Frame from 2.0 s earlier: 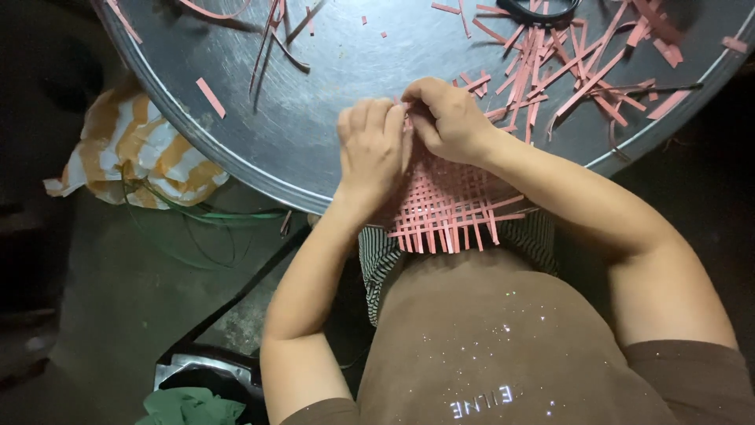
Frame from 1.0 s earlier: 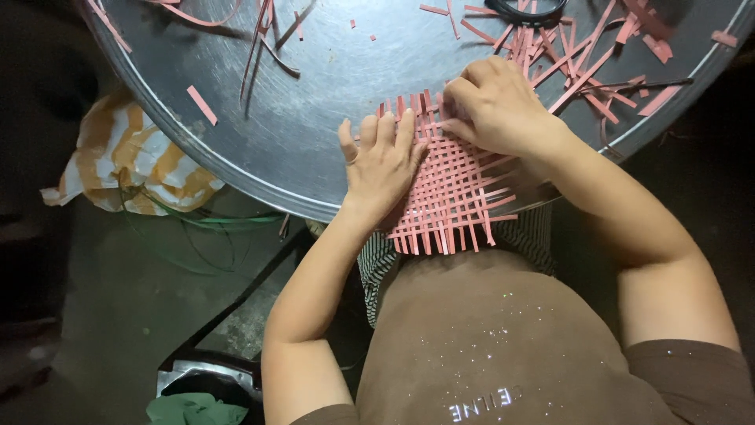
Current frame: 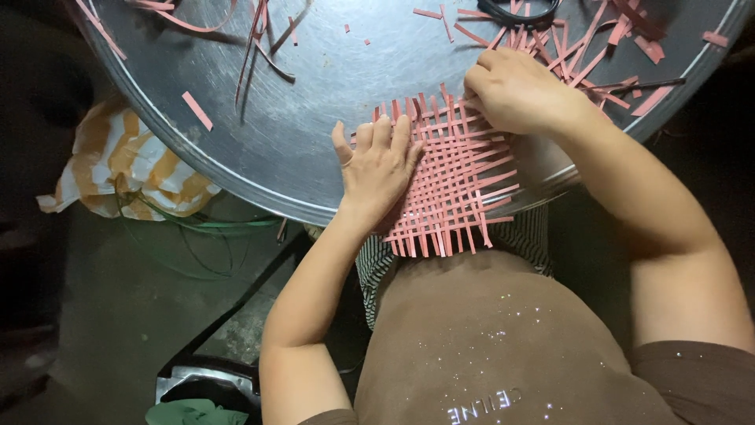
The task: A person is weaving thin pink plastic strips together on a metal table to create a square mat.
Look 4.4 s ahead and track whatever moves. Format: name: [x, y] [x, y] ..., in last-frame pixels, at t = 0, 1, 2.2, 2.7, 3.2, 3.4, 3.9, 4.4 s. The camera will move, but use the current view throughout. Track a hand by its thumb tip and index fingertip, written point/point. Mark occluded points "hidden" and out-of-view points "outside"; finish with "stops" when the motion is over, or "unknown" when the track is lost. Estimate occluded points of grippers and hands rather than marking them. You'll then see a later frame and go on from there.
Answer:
left hand: [419, 142]/[403, 117] [420, 141]/[402, 117] [419, 141]/[400, 128] [416, 143]/[403, 127] [347, 149]/[342, 146] [368, 149]/[353, 140] [357, 145]/[352, 146] [357, 139]/[351, 141]
right hand: [472, 100]/[480, 94] [480, 98]/[487, 100] [437, 127]/[448, 118] [439, 126]/[452, 115] [425, 143]/[429, 134] [412, 151]/[416, 141] [386, 132]/[377, 127] [392, 144]/[364, 118]

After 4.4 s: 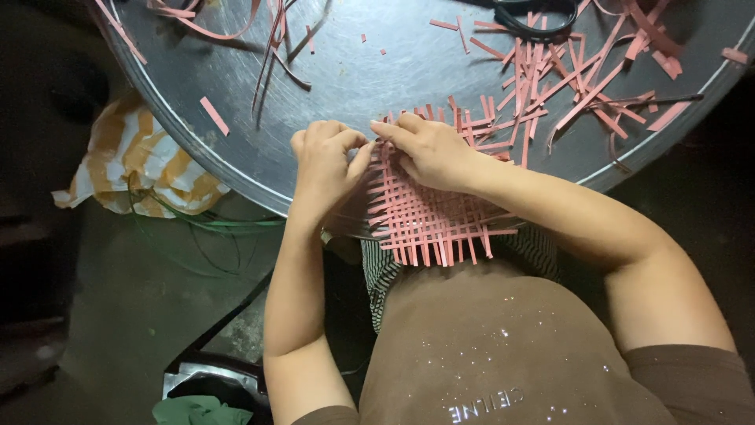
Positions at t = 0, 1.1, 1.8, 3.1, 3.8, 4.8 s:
left hand: [371, 148]/[365, 150] [374, 130]/[378, 124] [368, 150]/[373, 144] [389, 159]/[384, 148] [431, 162]/[403, 131] [423, 160]/[408, 145]
right hand: [405, 153]/[378, 128] [387, 153]/[383, 143] [390, 146]/[383, 135] [402, 135]/[390, 126] [442, 157]/[449, 129] [437, 163]/[449, 137]

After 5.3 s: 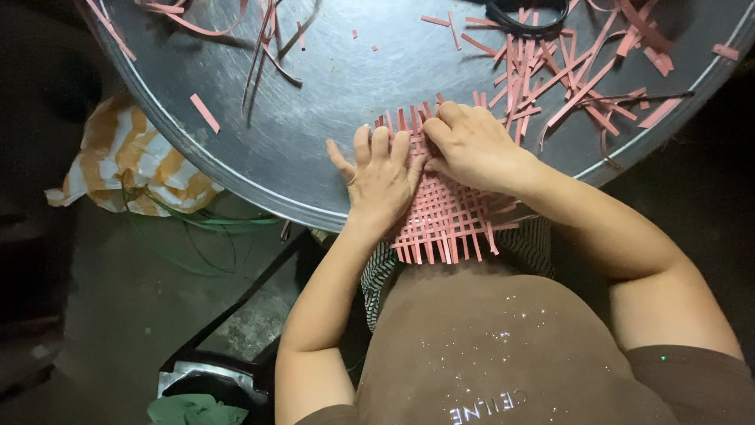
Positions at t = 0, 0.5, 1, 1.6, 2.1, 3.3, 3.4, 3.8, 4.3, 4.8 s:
pink woven square mat: [432, 188] [431, 187] [431, 188] [432, 181] [398, 154] [387, 138] [388, 136] [388, 137] [395, 150] [393, 168]
long pink plastic strip: hidden hidden hidden hidden hidden hidden hidden [619, 42] [581, 50] [356, 125]
left hand: [421, 156]/[401, 148] [423, 159]/[397, 142] [421, 160]/[397, 137] [414, 159]/[393, 154] [414, 184]/[385, 147] [405, 166]/[378, 134] [406, 166]/[379, 134] [404, 166]/[377, 134] [410, 180]/[386, 148] [350, 137]/[353, 136]
right hand: [432, 162]/[436, 134] [430, 166]/[436, 134] [432, 169]/[428, 129] [488, 101]/[497, 87] [530, 108]/[507, 104] [592, 75]/[586, 64] [560, 100]/[558, 91] [621, 31]/[611, 25] outside/[613, 6] [366, 123]/[368, 115]

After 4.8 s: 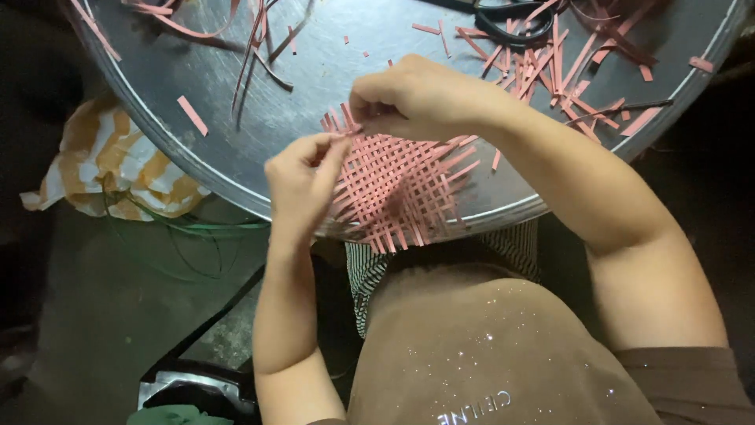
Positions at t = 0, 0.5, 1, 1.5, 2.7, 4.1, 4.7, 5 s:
pink woven square mat: [387, 175] [387, 175] [393, 167] [394, 164] [397, 165] stops
long pink plastic strip: [353, 131] [345, 120] [345, 118] [345, 115] [348, 116] [387, 37] [385, 67] [376, 63]
left hand: [347, 142]/[349, 142] [313, 140]/[308, 164] [316, 132]/[306, 157] [314, 127]/[301, 153] [317, 127]/[304, 150] [413, 109]/[399, 89] [408, 120]/[399, 86] [403, 117]/[399, 83]
right hand: [363, 128]/[365, 121] [396, 93]/[391, 94] [394, 98]/[411, 85] [400, 91]/[411, 81] [399, 94]/[412, 85] [422, 77]/[421, 74] [426, 89]/[420, 83] [420, 86]/[415, 80]

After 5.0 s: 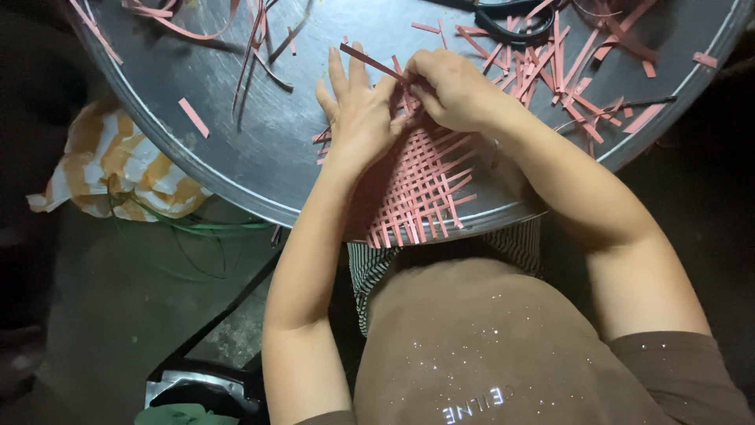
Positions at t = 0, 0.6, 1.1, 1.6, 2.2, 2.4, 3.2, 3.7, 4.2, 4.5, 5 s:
long pink plastic strip: [374, 64] [382, 56] [363, 53] [387, 101] [396, 102] [400, 100] [390, 99] [381, 104] [365, 110] [365, 105] [369, 102]
left hand: [402, 118]/[397, 84] [410, 124]/[395, 87] [409, 117]/[391, 108] [388, 99]/[395, 117] [387, 104]/[398, 107] [412, 117]/[399, 93] [407, 123]/[392, 83] [400, 120]/[377, 83] [357, 116]/[347, 116] [361, 107]/[354, 110] [390, 84]/[384, 65]
right hand: [418, 87]/[413, 81] [419, 85]/[418, 79] [411, 90]/[407, 82] [429, 89]/[406, 92] [424, 86]/[416, 82] [428, 81]/[410, 85] [408, 96]/[400, 86] [392, 98]/[395, 87] [393, 102]/[394, 88] [389, 103]/[395, 87] [397, 101]/[400, 85]

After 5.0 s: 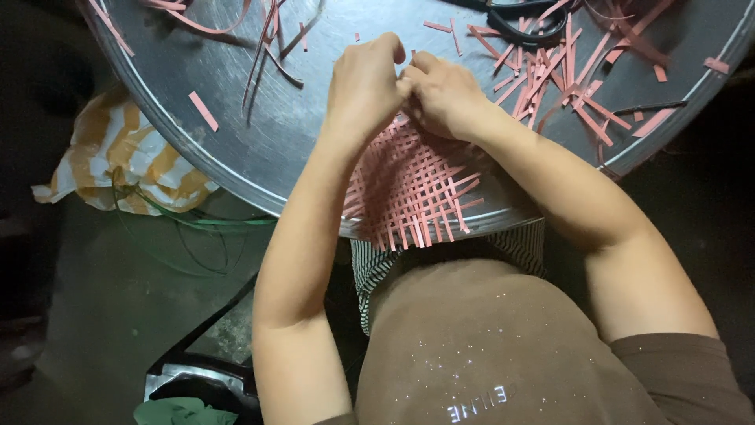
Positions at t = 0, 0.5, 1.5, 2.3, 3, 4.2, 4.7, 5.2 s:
long pink plastic strip: [379, 98] [384, 95] [368, 104] [389, 113] [386, 116] [383, 105] [387, 105] [380, 114]
left hand: [401, 81]/[396, 61] [385, 87]/[361, 65] [382, 108]/[359, 86] [372, 114]/[370, 118] [370, 115]/[363, 112] [386, 105]/[386, 85] [384, 112]/[382, 99] [373, 111]/[382, 125]
right hand: [406, 99]/[410, 83] [397, 96]/[409, 84] [400, 100]/[404, 82] [433, 117]/[434, 93] [435, 122]/[436, 98] [402, 110]/[397, 102] stops

